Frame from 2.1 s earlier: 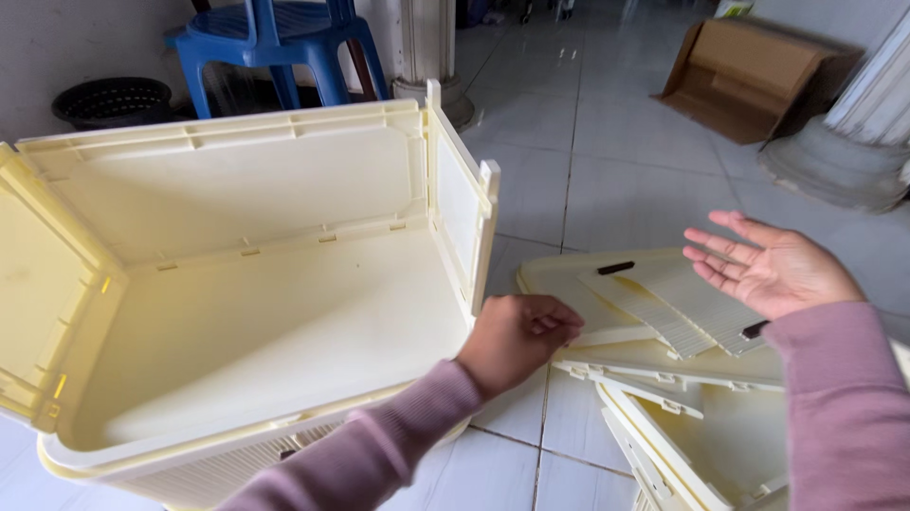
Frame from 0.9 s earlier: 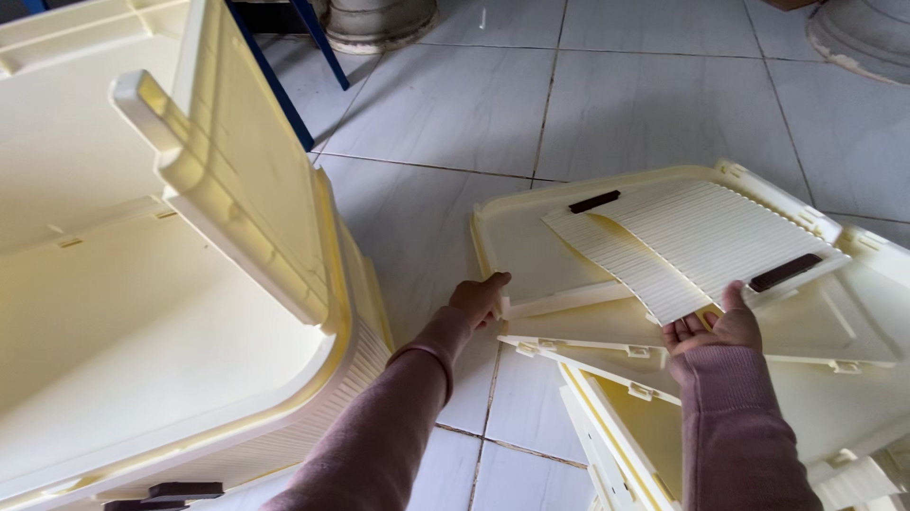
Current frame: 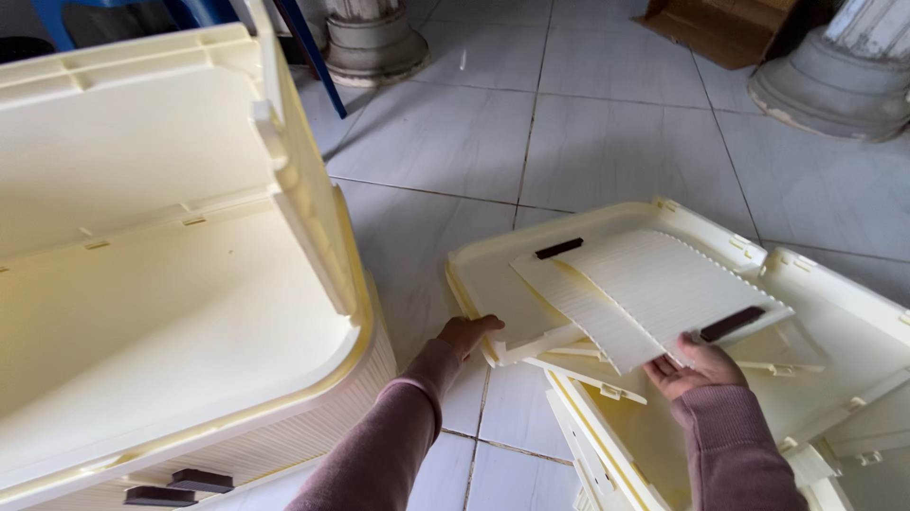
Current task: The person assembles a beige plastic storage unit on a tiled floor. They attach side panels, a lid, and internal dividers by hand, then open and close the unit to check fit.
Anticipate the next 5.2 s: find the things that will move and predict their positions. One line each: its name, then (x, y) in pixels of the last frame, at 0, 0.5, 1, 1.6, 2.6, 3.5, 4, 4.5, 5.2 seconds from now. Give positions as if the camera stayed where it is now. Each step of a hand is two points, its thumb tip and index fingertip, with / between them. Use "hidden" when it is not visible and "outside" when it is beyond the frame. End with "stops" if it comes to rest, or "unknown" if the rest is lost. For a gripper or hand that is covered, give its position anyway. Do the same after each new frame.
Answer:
beige plastic tray lid: (590, 273) (599, 275) (592, 279) (561, 266) outside hidden hidden hidden hidden
pair of ribbed door panels with brown handles: (651, 294) (669, 308) (877, 320) (834, 417) hidden hidden hidden hidden hidden
left hand: (500, 323)/(484, 325) (500, 322)/(483, 329) (493, 305)/(488, 332) (514, 291)/(484, 287) unknown
right hand: (683, 334)/(680, 336) (707, 344)/(704, 338) (878, 369)/(875, 358) (686, 368)/(640, 380) (499, 243)/(499, 203) unknown

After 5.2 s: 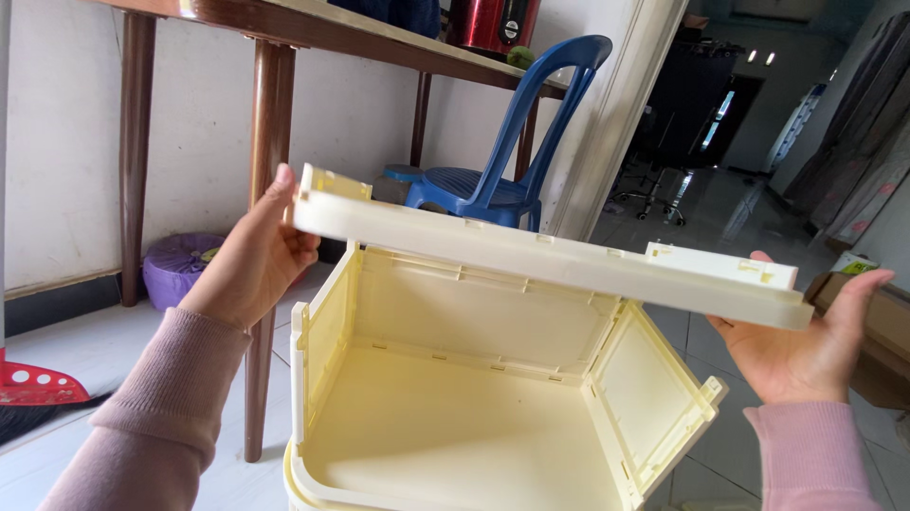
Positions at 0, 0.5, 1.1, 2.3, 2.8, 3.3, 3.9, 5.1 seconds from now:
beige plastic tray lid: (547, 258) (559, 241) (540, 230) (524, 223) (489, 229) (534, 240) (495, 294) (582, 269)
left hand: (289, 175)/(327, 202) (314, 180)/(330, 186) (298, 168)/(301, 170) (300, 143)/(297, 150) (256, 162)/(261, 166) (270, 185)/(271, 184) (290, 216)/(278, 245) (497, 342)/(447, 283)
right hand: (885, 275)/(756, 260) (859, 267)/(758, 256) (832, 248)/(740, 241) unknown

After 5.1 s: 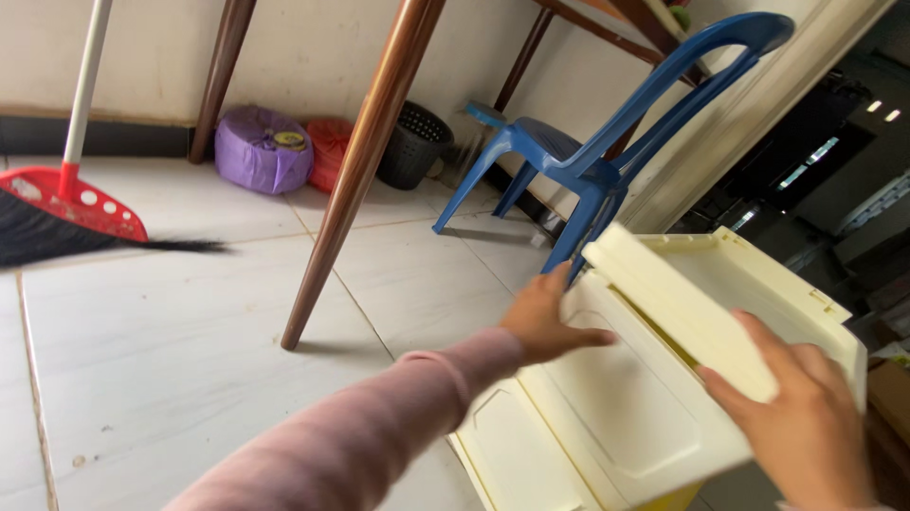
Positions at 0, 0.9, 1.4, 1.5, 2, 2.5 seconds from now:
beige plastic tray lid: (739, 305) (717, 305) (733, 307) (725, 299) (719, 299) (726, 319)
left hand: (608, 347)/(562, 266) (638, 300)/(634, 259) (670, 337)/(656, 290) (659, 339)/(642, 287) (659, 338)/(649, 316) (648, 357)/(656, 295)
right hand: (708, 381)/(746, 315) (758, 400)/(761, 336) (688, 345)/(711, 301) (694, 350)/(716, 302) (699, 352)/(717, 302) (720, 313)/(738, 266)

